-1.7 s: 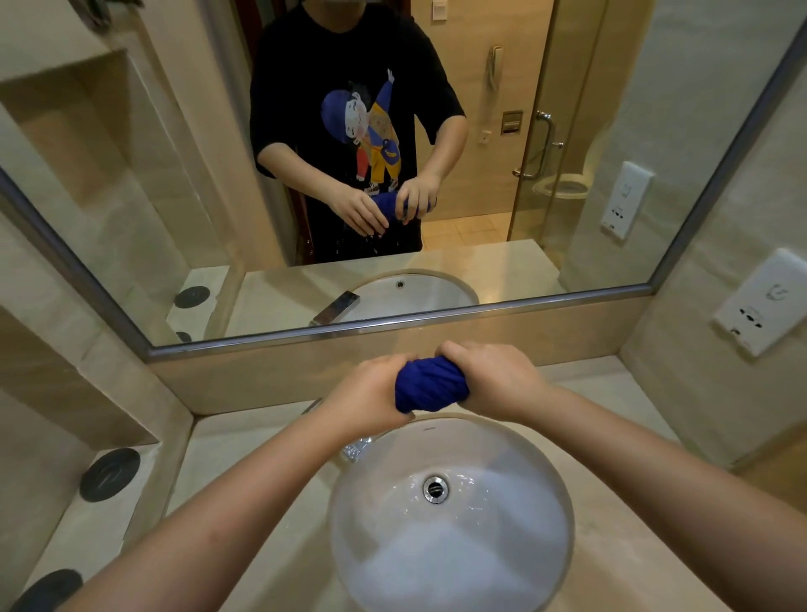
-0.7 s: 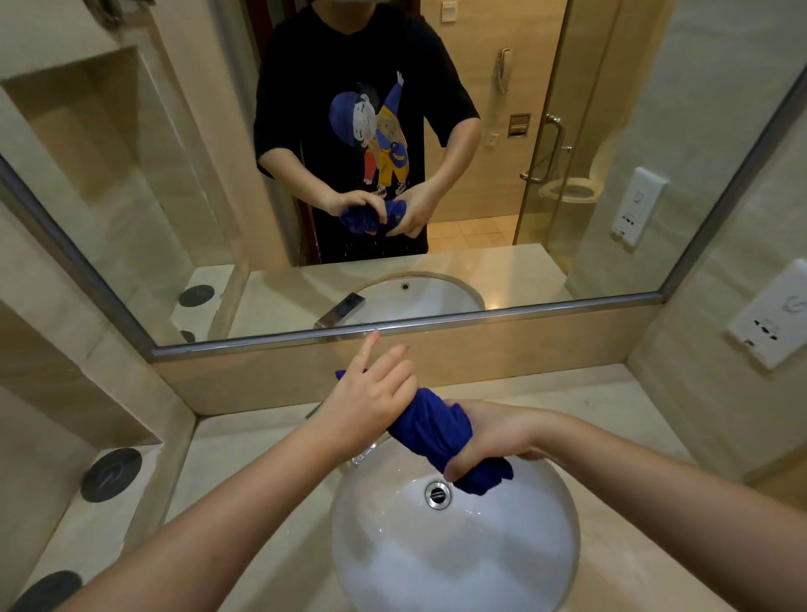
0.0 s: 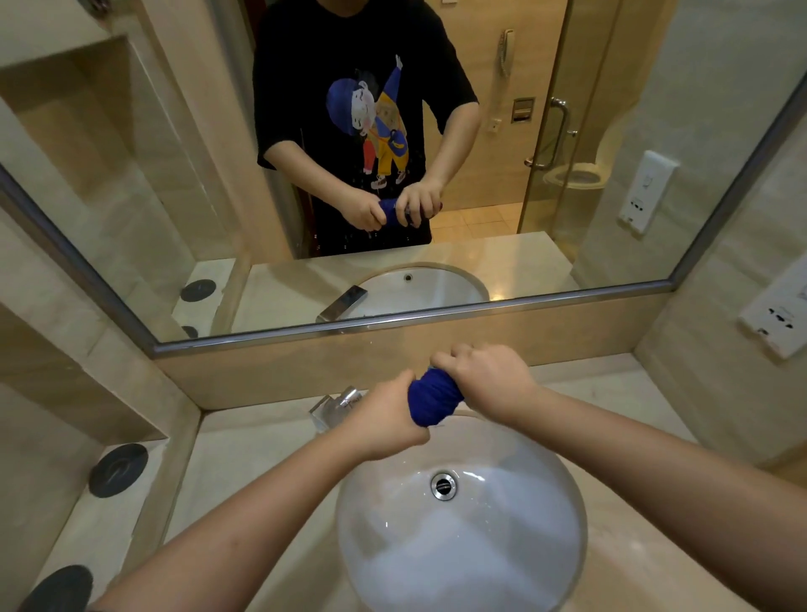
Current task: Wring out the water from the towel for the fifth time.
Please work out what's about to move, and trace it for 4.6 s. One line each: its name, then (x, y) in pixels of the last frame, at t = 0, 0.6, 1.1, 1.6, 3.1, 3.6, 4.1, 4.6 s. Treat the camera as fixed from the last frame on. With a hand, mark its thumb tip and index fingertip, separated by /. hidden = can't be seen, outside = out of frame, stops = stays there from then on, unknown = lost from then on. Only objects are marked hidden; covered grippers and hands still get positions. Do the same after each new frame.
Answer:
blue towel: (432, 396) (429, 409) (433, 403) (440, 411) (433, 433) (434, 440) (437, 439) (435, 434)
left hand: (422, 426)/(415, 404) (426, 452)/(426, 420) (425, 437)/(412, 406) (391, 402)/(403, 382) (405, 451)/(411, 420) (373, 415)/(396, 397) (421, 479)/(418, 451) (429, 481)/(411, 430)
right hand: (478, 392)/(450, 372) (462, 365)/(447, 368) (457, 421)/(436, 368) (454, 453)/(431, 413) (454, 481)/(432, 418) (454, 493)/(426, 451) (499, 447)/(467, 417) (491, 415)/(466, 398)

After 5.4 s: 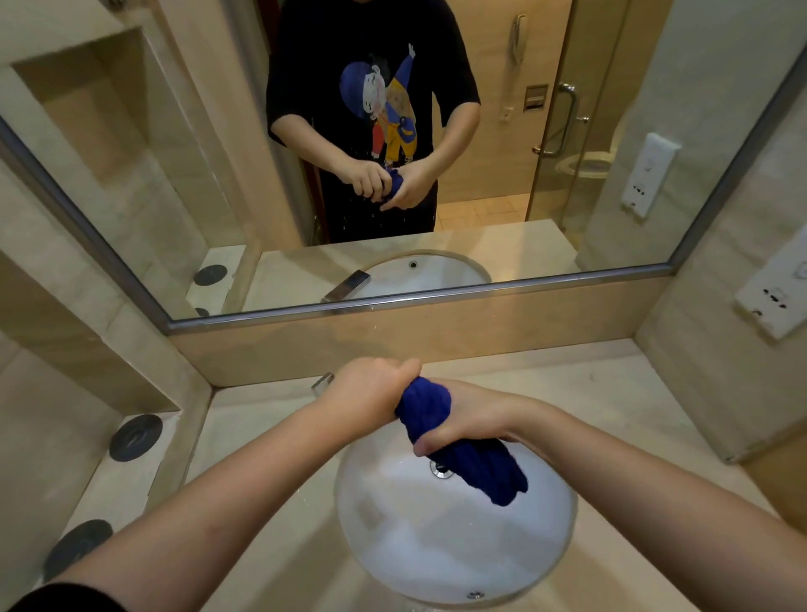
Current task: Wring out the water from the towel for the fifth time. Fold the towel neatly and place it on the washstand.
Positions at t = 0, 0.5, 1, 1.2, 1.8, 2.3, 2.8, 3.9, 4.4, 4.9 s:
blue towel: (456, 444) (445, 411) (438, 400) (424, 379) (429, 382) (407, 405) (426, 435) (673, 375) outside outside
left hand: (403, 390)/(405, 375) (422, 433)/(415, 432) (417, 425)/(402, 402) (427, 415)/(416, 356) (393, 357)/(404, 344) (390, 350)/(402, 344) (390, 354)/(407, 353) (604, 246)/(611, 260) outside outside
right hand: (419, 448)/(405, 412) (470, 425)/(446, 403) (444, 409)/(434, 382) (429, 395)/(431, 348) (449, 385)/(452, 366) (427, 387)/(426, 360) (479, 327)/(471, 323) outside outside outside

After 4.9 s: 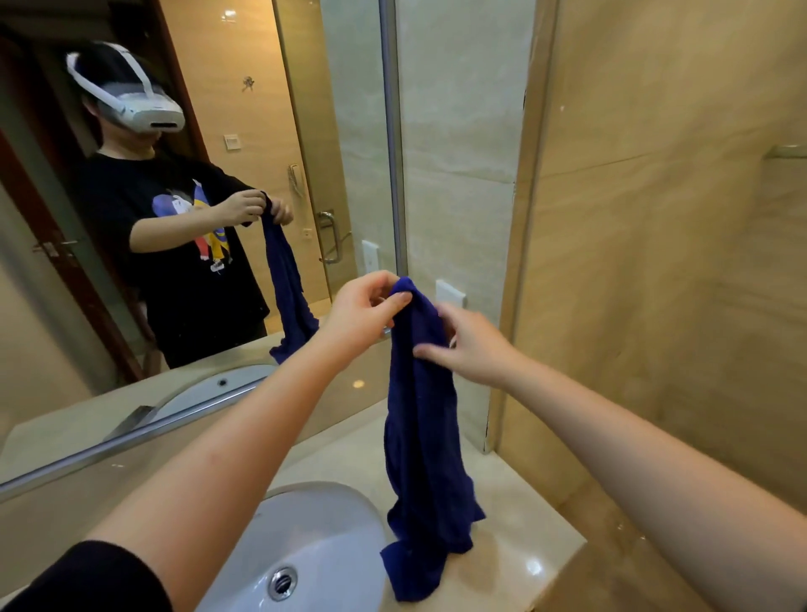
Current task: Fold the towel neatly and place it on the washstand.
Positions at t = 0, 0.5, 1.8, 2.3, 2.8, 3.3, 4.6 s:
blue towel: (425, 448) (376, 434) (375, 270) (416, 458) (426, 506) (421, 501) (416, 474)
left hand: (404, 292)/(410, 294) (353, 270)/(357, 274) (266, 155)/(273, 149) (332, 428)/(334, 429) (357, 511)/(355, 517) (353, 539)/(349, 528) (320, 504)/(325, 499)
right hand: (414, 348)/(414, 323) (378, 408)/(379, 386) (440, 136)/(458, 135) (477, 404)/(495, 405) (467, 478)/(481, 475) (475, 506)/(468, 486) (514, 471)/(505, 470)

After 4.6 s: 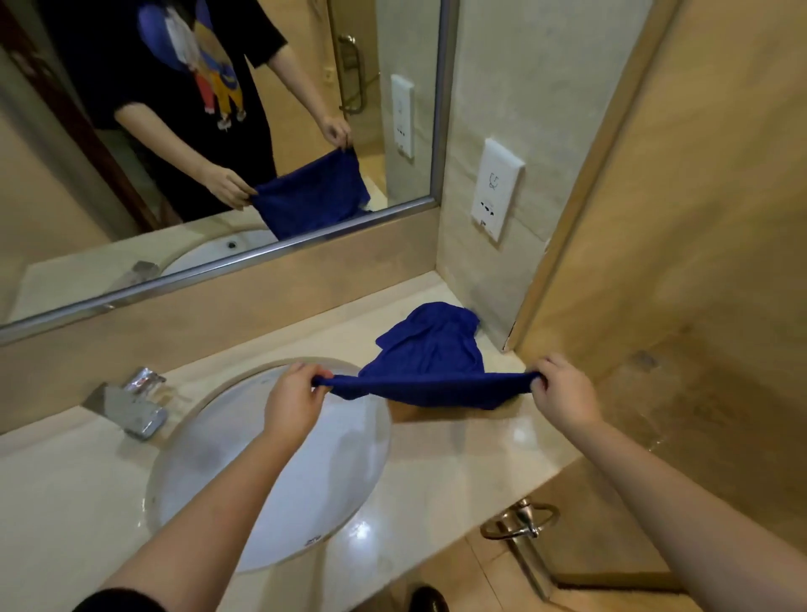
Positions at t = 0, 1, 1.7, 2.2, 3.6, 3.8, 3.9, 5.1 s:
blue towel: (429, 368) (405, 293) (438, 262) (435, 407) (448, 395) (447, 396) (448, 396) (445, 386)
left hand: (324, 385)/(330, 381) (244, 142)/(232, 129) (281, 195)/(289, 188) (316, 426)/(325, 429) (370, 458)/(374, 443) (377, 453)/(376, 443) (372, 451)/(373, 445) (365, 379)/(356, 380)
right hand: (539, 379)/(527, 377) (559, 158)/(554, 154) (596, 178)/(585, 177) (553, 441)/(551, 439) (509, 458)/(507, 447) (509, 481)/(508, 460) (516, 478)/(511, 461) (485, 387)/(480, 378)

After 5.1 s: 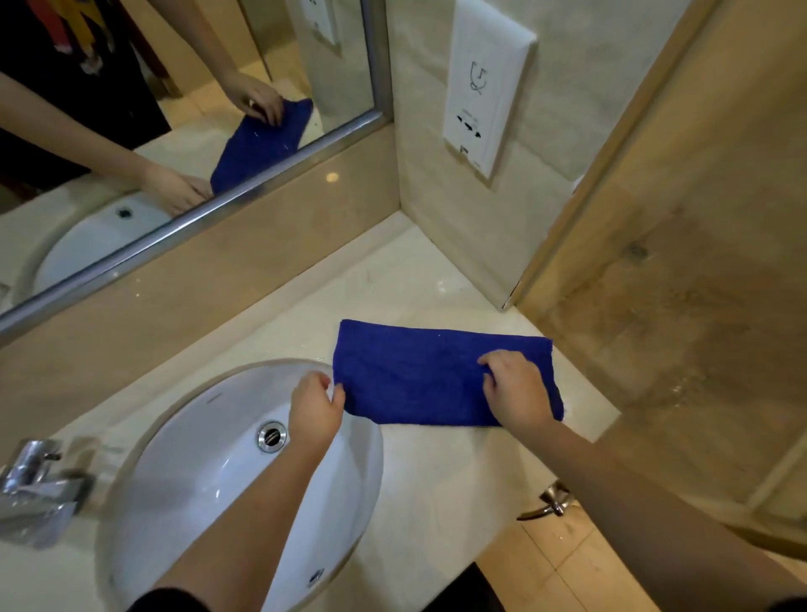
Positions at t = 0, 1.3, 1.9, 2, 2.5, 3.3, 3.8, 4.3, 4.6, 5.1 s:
blue towel: (439, 375) (414, 369) (341, 240) (351, 242) (359, 326) (410, 322) (417, 383) (415, 369) (418, 371) (425, 405)
left hand: (337, 384)/(328, 384) (342, 334)/(336, 324) (278, 155)/(272, 126) (277, 162)/(270, 132) (290, 190)/(290, 161) (369, 353)/(368, 345) (404, 471)/(399, 466) (399, 458)/(396, 445) (385, 509)/(396, 467) (396, 479)/(393, 461)
right hand: (488, 369)/(480, 356) (380, 302)/(356, 253) (380, 185)/(379, 159) (377, 176)/(381, 153) (376, 205)/(353, 161) (462, 325)/(458, 315) (473, 439)/(457, 426) (447, 421)/(443, 407) (469, 440)/(454, 406) (465, 464)/(459, 454)

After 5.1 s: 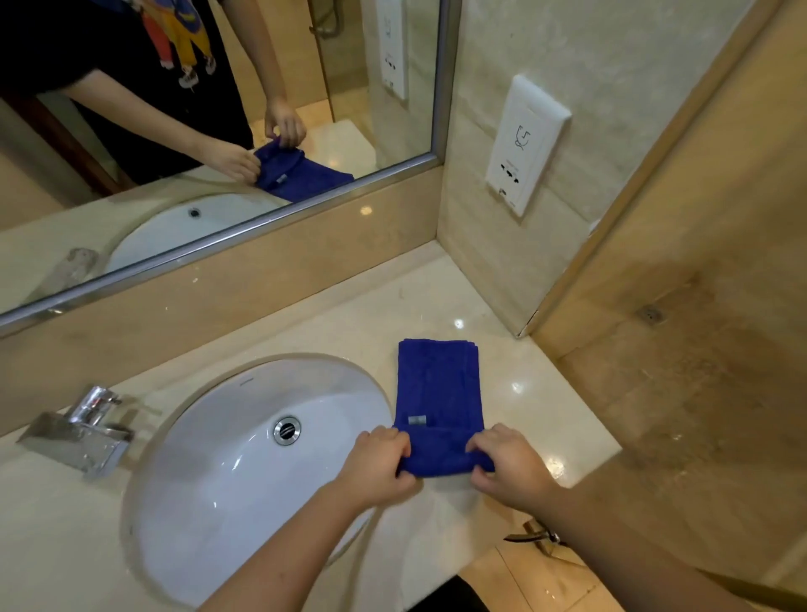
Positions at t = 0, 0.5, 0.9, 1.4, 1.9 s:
blue towel: (440, 408) (437, 377) (435, 367) (418, 277) (419, 269)
left hand: (406, 469)/(405, 455) (397, 350)/(382, 334) (403, 366)/(396, 369) (394, 286)/(389, 289) (394, 277)/(392, 280)
right hand: (470, 467)/(466, 458) (467, 354)/(476, 334) (457, 355)/(466, 331) (440, 255)/(442, 248) (429, 287)/(428, 272)

